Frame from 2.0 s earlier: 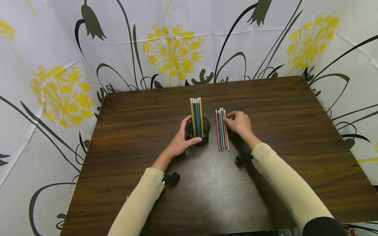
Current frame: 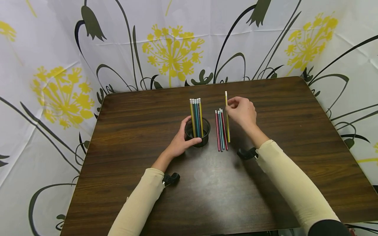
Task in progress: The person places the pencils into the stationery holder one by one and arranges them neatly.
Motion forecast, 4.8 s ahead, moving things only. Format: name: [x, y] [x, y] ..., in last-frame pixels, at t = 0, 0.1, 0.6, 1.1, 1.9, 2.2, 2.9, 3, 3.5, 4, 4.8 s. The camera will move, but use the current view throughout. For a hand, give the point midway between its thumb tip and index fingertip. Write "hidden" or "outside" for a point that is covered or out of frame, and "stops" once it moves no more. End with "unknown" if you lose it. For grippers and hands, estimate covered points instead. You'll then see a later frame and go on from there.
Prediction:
yellow pencil: [227, 117] [226, 112] [210, 104] [204, 118] [202, 123] [203, 122] [202, 118] stops
right hand: [221, 105] [219, 100] [205, 94] [197, 111] [196, 119] [196, 118] [196, 113] [196, 113] [195, 112] [203, 108] [216, 120]

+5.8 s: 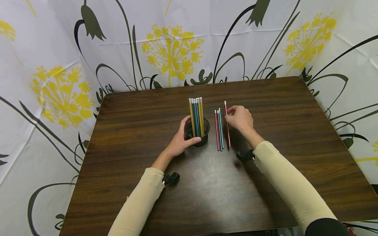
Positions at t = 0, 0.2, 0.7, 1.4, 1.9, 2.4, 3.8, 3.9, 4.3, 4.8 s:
red pencil: [227, 125] [225, 116] [203, 109] [191, 122] [191, 122] [191, 117] [190, 114] [190, 114] [191, 118] [191, 118]
right hand: [219, 114] [217, 105] [197, 100] [184, 120] [184, 121] [183, 118] [183, 116] [183, 116] [192, 110] [213, 117]

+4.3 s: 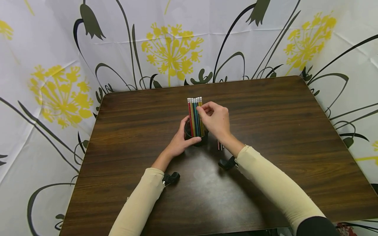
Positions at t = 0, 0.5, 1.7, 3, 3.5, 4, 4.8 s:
teal pencil: [222, 129] [222, 129] [225, 131] [202, 112] [201, 120] [201, 121] [202, 117]
right hand: [192, 109] [213, 116] [218, 124] [196, 107] [195, 117] [194, 119] [194, 116]

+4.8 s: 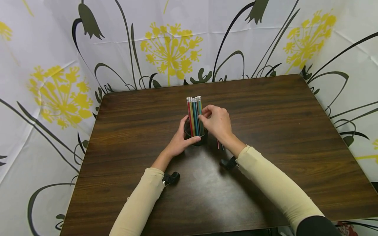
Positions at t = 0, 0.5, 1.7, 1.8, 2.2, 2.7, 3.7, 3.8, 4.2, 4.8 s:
dark blue pencil: [221, 137] [221, 137] [224, 133] [224, 132] [221, 110] [208, 103] [196, 118] stops
right hand: [193, 115] [199, 109] [215, 122] [215, 121] [215, 99] [202, 95] [190, 114] stops

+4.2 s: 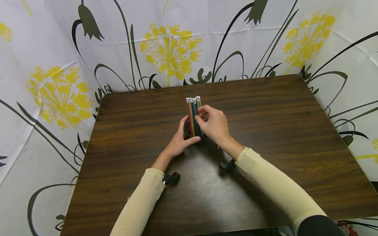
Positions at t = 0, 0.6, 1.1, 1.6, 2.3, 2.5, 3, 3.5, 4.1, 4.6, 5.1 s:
red pencil: [216, 131] [216, 131] [216, 131] [216, 131] [219, 130] [221, 131] [218, 115] [203, 110] [194, 119] [193, 118] [193, 116]
right hand: [189, 114] [190, 112] [190, 113] [204, 106] [208, 120] [210, 121] [210, 104] [195, 101] [187, 114] stops

